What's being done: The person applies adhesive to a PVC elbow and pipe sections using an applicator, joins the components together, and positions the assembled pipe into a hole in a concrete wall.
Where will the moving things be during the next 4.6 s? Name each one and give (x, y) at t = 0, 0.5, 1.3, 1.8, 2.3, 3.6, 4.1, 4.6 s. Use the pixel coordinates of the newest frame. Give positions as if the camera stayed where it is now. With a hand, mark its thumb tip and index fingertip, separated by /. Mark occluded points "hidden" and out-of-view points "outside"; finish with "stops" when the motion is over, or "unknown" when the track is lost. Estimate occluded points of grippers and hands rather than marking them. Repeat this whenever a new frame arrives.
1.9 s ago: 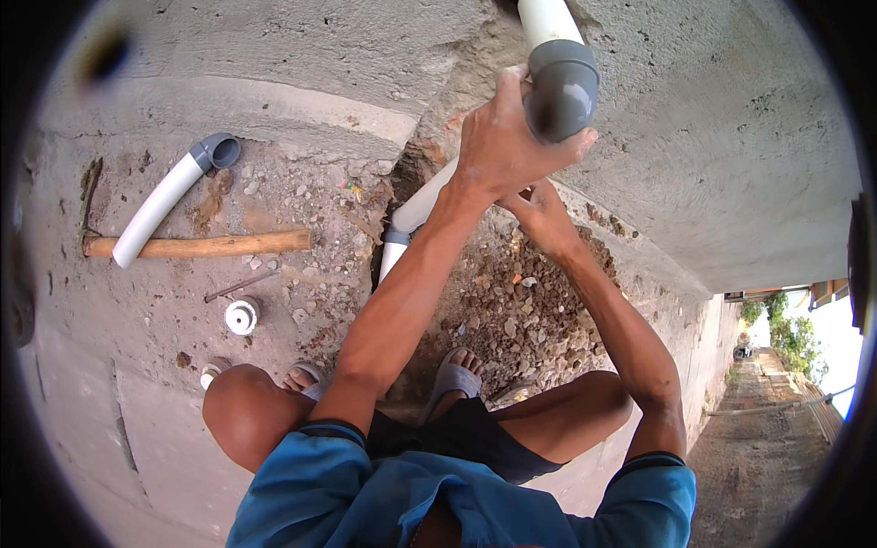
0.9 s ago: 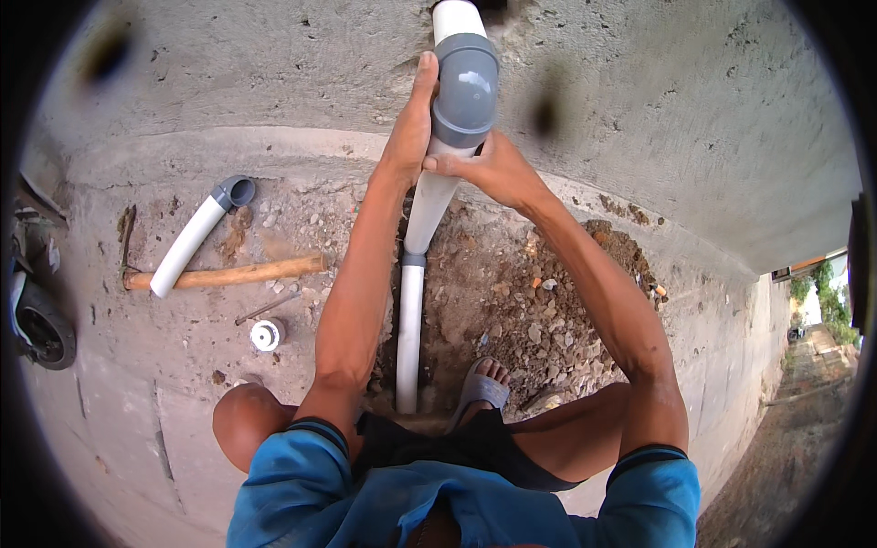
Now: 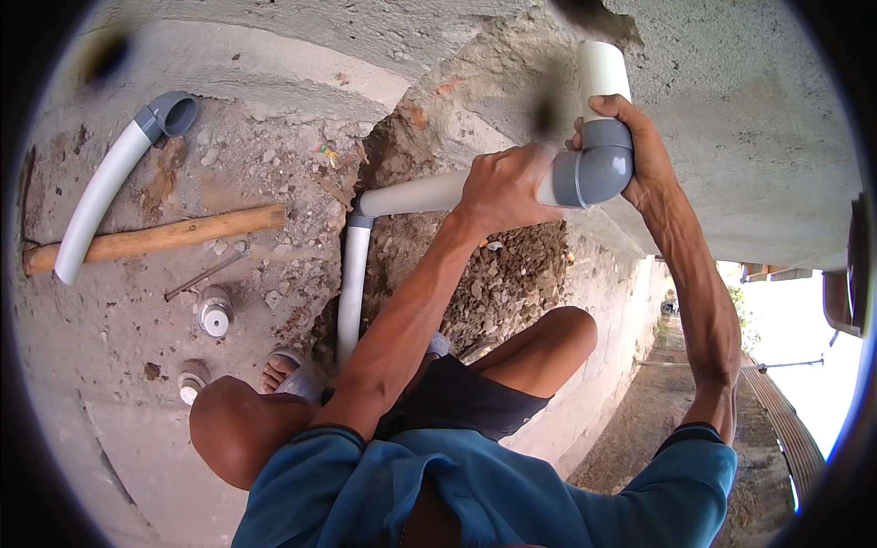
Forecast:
short white pipe with gray elbow: (606, 134) (601, 132) (606, 145) (608, 137) (607, 138) (758, 275) (599, 292) (478, 295)
long L-shaped white pipe assembly: (428, 195) (426, 193) (424, 197) (421, 192) (414, 194) (411, 194) (410, 192) (422, 195)
left hand: (562, 207)/(550, 158) (565, 209)/(552, 162) (561, 218)/(555, 166) (561, 214)/(553, 166) (550, 215)/(547, 157) (568, 211)/(559, 157) (564, 218)/(550, 148) (384, 213)/(354, 231)
right hand: (593, 102)/(584, 108) (579, 92)/(575, 107) (593, 98)/(580, 110) (591, 80)/(581, 98) (598, 89)/(582, 104) (816, 253)/(784, 169) (659, 298)/(644, 234) (483, 352)/(529, 282)

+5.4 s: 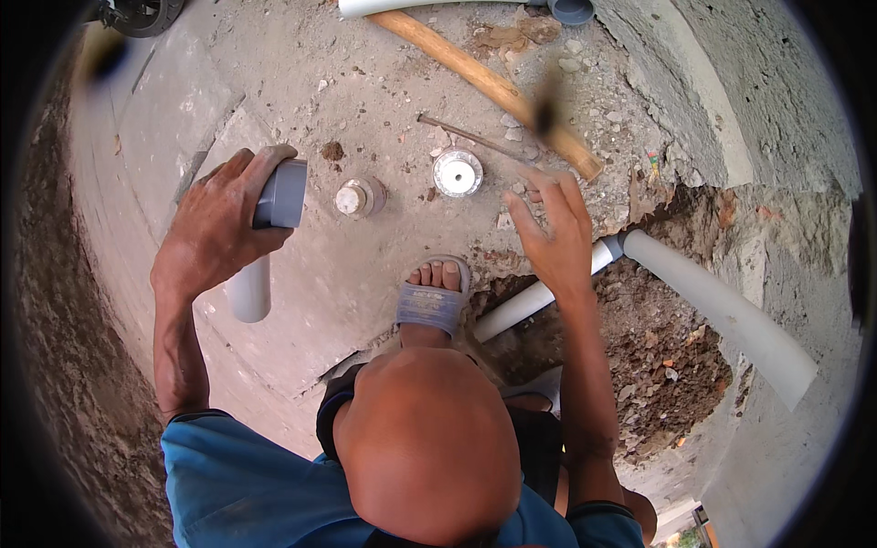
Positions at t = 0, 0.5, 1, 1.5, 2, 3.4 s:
short white pipe with gray elbow: (258, 236) (389, 279) (406, 235) (402, 222) (376, 261) (398, 240)
labeled PVC adhesive can: (458, 173) (466, 172) (485, 176) (480, 160) (456, 174) (456, 174)
white applicator cap: (459, 175) (501, 176) (510, 192) (557, 173) (554, 194) (529, 248)
left hand: (276, 240)/(285, 157) (449, 219)/(426, 189) (476, 210)/(484, 156) (486, 196)/(462, 140) (425, 203)/(396, 172) (436, 135)/(428, 156)
right hand: (513, 199)/(524, 174) (501, 194)/(515, 163) (510, 212)/(516, 181) (558, 187)/(567, 157) (566, 202)/(564, 178) (531, 276)/(541, 223)

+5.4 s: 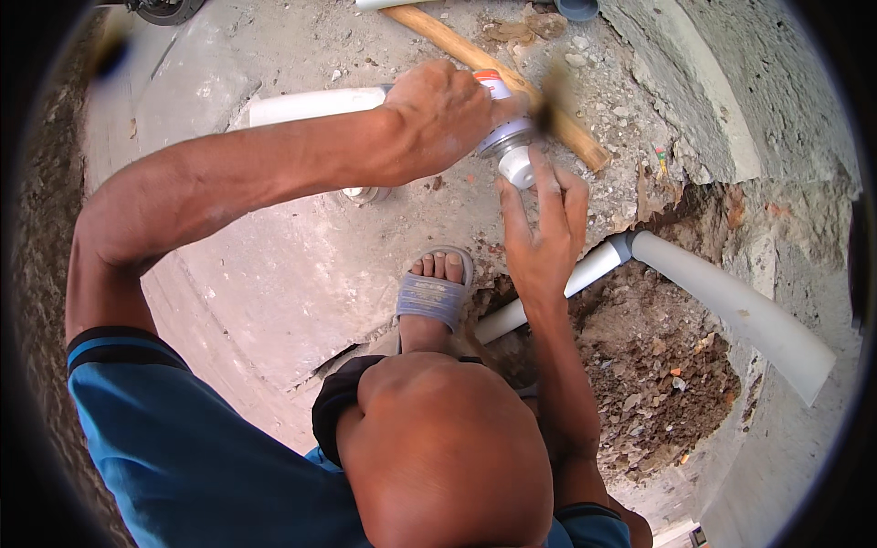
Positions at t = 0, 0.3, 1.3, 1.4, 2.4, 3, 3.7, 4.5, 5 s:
short white pipe with gray elbow: (367, 100) (406, 43) (428, 215) (429, 218) (416, 244) (413, 236) (417, 224) (410, 214) (377, 214)
labeled PVC adhesive can: (499, 116) (528, 104) (489, 138) (488, 144) (475, 150) stops
white applicator cap: (519, 166) (543, 149) (605, 174) (603, 173) (528, 192) (539, 218) (529, 229) (588, 205) (588, 181)
left hand: (459, 122)/(512, 94) (475, 87)/(529, 79) (502, 173)/(476, 120) (501, 175)/(477, 122) (428, 164)/(452, 177) (438, 146)/(449, 165) (449, 132)/(448, 147) (453, 121)/(452, 125) (396, 115)/(407, 143)
right hand: (508, 187)/(534, 149) (531, 159)/(555, 136) (628, 184)/(614, 163) (627, 184)/(612, 163) (530, 203)/(537, 178) (537, 227)/(547, 197) (543, 264)/(530, 206) (582, 205)/(583, 181) (587, 198)/(604, 157)

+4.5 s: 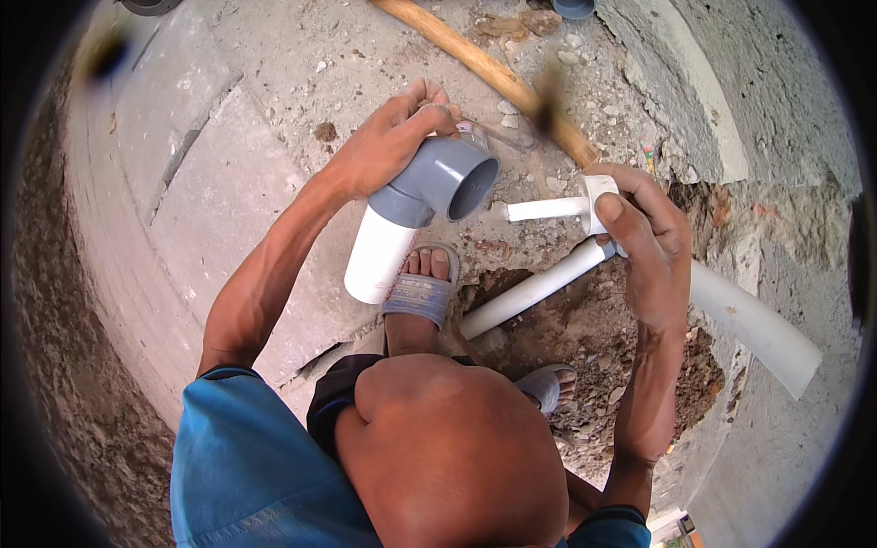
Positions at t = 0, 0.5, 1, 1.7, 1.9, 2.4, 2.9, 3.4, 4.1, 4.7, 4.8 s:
short white pipe with gray elbow: (400, 210) (364, 208) (368, 242) (366, 175) (501, 110) hidden hidden (842, 365) (835, 373) stops
long L-shaped white pipe assembly: (704, 292) (704, 292) (704, 292) (704, 292) (704, 292) (704, 292) (726, 285) (679, 277) (658, 284) (653, 288) (661, 285)
white applicator cap: (589, 205) (589, 181) (466, 165) stops
left hand: (448, 115)/(445, 118) (388, 106)/(397, 136) (399, 169)/(415, 160) (409, 12)/(454, 30) outside/(621, 29) unknown
right hand: (582, 205)/(581, 181) (586, 198)/(602, 157) (464, 188)/(462, 149) (447, 192)/(466, 124) (507, 215)/(557, 143) unknown

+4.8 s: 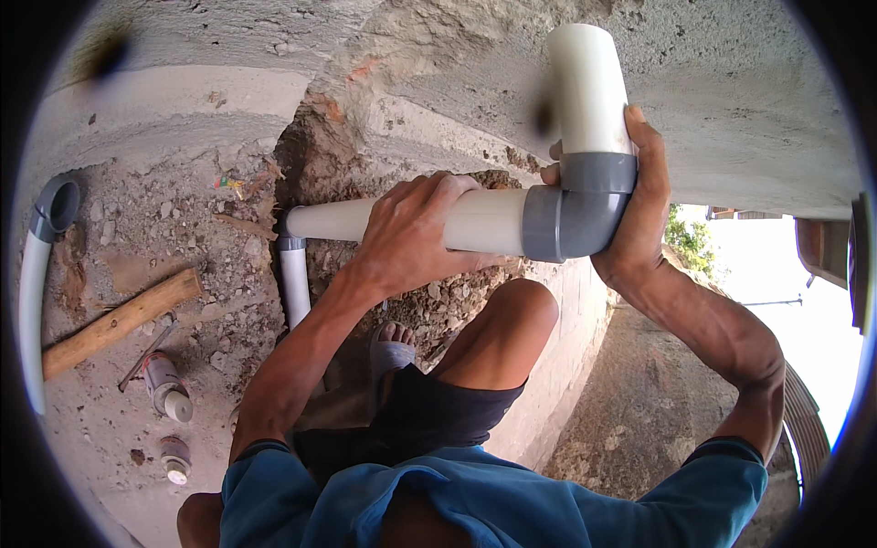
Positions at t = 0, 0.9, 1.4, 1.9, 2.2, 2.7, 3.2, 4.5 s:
short white pipe with gray elbow: (598, 167) (517, 85) (513, 54) (507, 54) (501, 40) (508, 43) outside outside
long L-shaped white pipe assembly: (351, 219) (298, 167) (286, 152) (295, 161) (295, 163) (303, 153) (295, 160) (307, 138)
left hand: (484, 259)/(474, 181) (409, 220)/(341, 143) (359, 207)/(326, 164) (366, 201)/(327, 165) (365, 202)/(323, 169) (365, 203)/(327, 166) (357, 201)/(319, 169) (365, 174)/(318, 133)
right hand: (634, 113)/(572, 127) (658, 95)/(561, 23) (642, 33)/outside outside outside outside (664, 91)/outside (431, 168)/(453, 76)

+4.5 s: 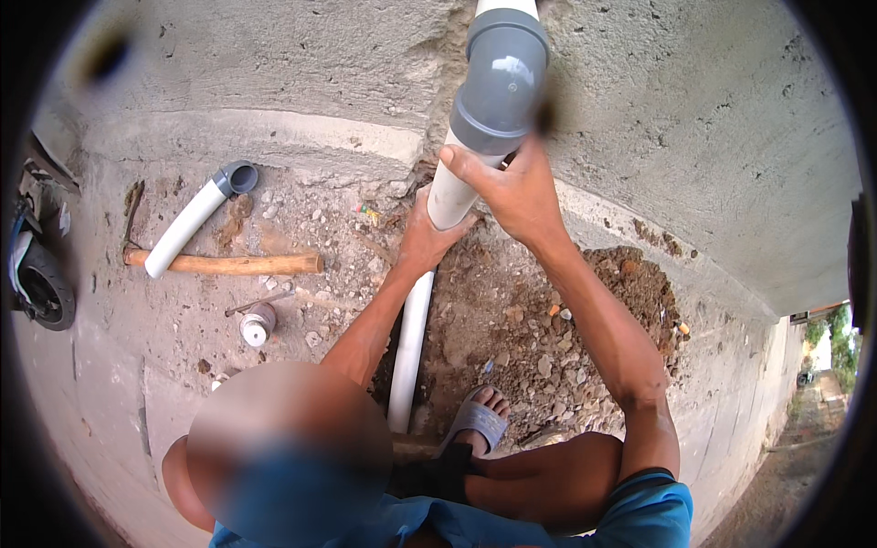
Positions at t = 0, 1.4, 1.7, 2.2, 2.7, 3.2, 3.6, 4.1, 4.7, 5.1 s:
short white pipe with gray elbow: (507, 44) (529, 6) hidden hidden hidden hidden hidden hidden (503, 5) (503, 5)
long L-shaped white pipe assembly: (451, 201) (462, 138) (429, 148) (444, 167) (447, 166) (445, 168) (447, 171) (447, 171) (449, 165) (448, 160)
left hand: (476, 220)/(442, 184) (484, 164)/(456, 143) (495, 207)/(463, 166) (425, 339)/(427, 314) (425, 337)/(431, 322) (426, 336)/(431, 318) (418, 332)/(432, 301) stops
right hand: (445, 156)/(487, 107) (437, 70)/(458, 62) (431, 33)/(468, 44) (419, 32)/(453, 47) (430, 35)/(467, 40) (429, 25)/(465, 31) (426, 30)/(464, 34) (427, 37)/(455, 37) (473, 69)/(501, 74) (472, 72)/(499, 79)

